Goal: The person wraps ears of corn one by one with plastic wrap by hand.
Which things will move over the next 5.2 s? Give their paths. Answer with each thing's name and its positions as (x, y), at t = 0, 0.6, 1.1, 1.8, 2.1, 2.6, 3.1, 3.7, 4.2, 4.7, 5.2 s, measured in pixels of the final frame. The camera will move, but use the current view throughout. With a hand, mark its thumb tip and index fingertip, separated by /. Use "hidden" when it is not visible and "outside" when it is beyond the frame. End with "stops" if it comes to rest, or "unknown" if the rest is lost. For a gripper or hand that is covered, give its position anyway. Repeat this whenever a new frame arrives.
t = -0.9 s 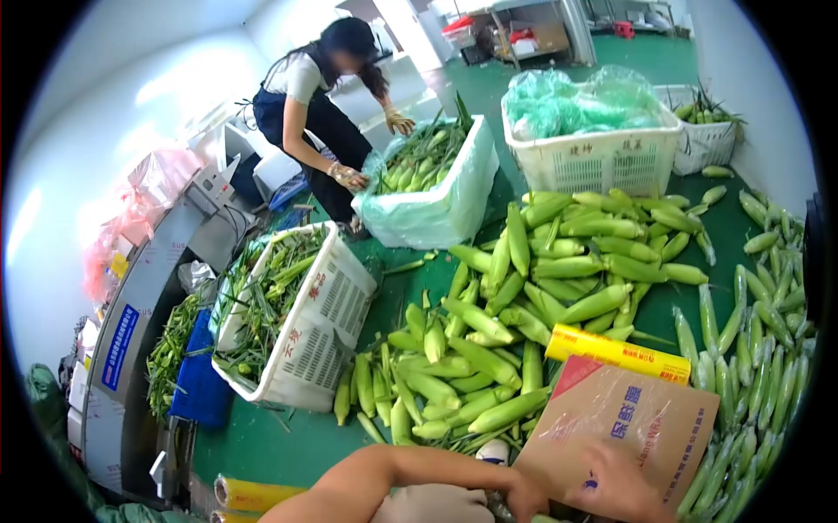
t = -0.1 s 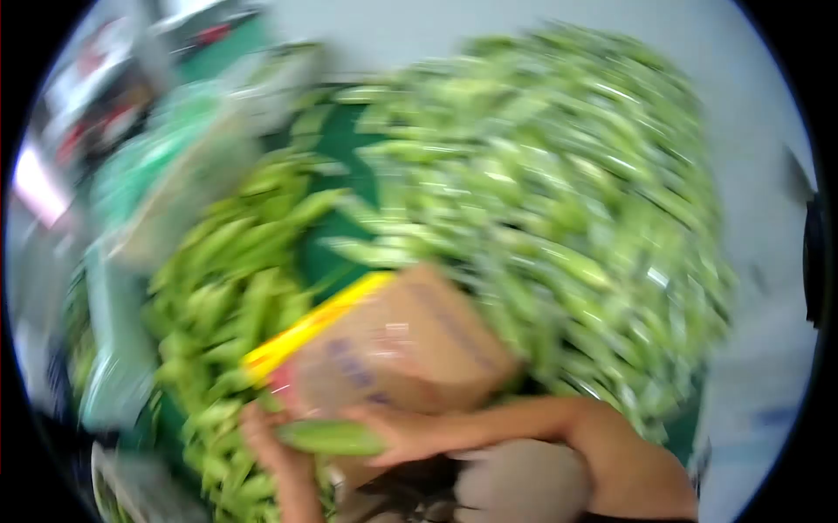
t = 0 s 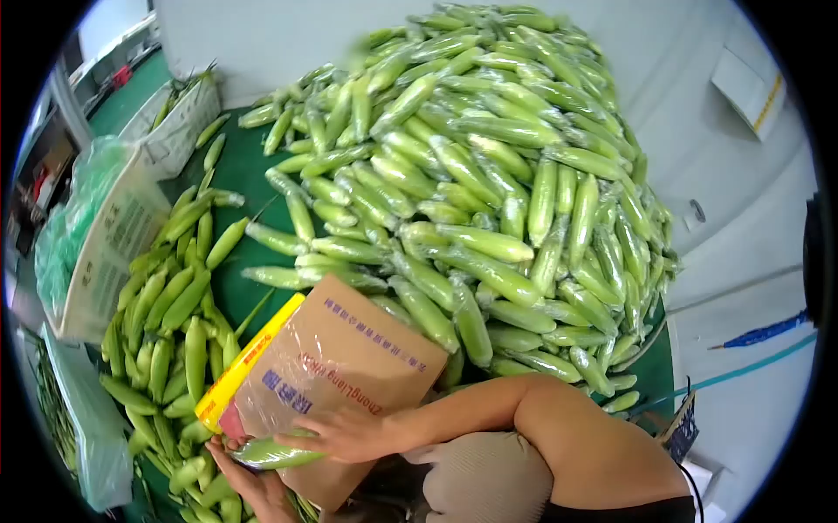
green ear of corn: hidden (199, 517) (208, 522) (225, 394) (279, 382) (256, 408) (287, 429) (256, 401) (310, 419) (388, 496) (312, 517)
left hand: (211, 440)/(221, 434) (212, 520)/outside outside/(212, 520) (237, 439)/(207, 406) (277, 416)/(255, 383) (272, 458)/(223, 442) (273, 453)/(259, 447) (268, 417)/(241, 392) (304, 449)/(292, 421) outside/(381, 493) outside
right hand: (336, 456)/(294, 429) (387, 217)/(389, 184) (340, 367)/(329, 353) (347, 361)/(314, 342) (342, 340)/(330, 341) (288, 397)/(266, 369) (326, 423)/(293, 400) (282, 402)/(253, 374) (286, 410)/(249, 401) (302, 442)/(263, 422) (359, 507)/(328, 477)

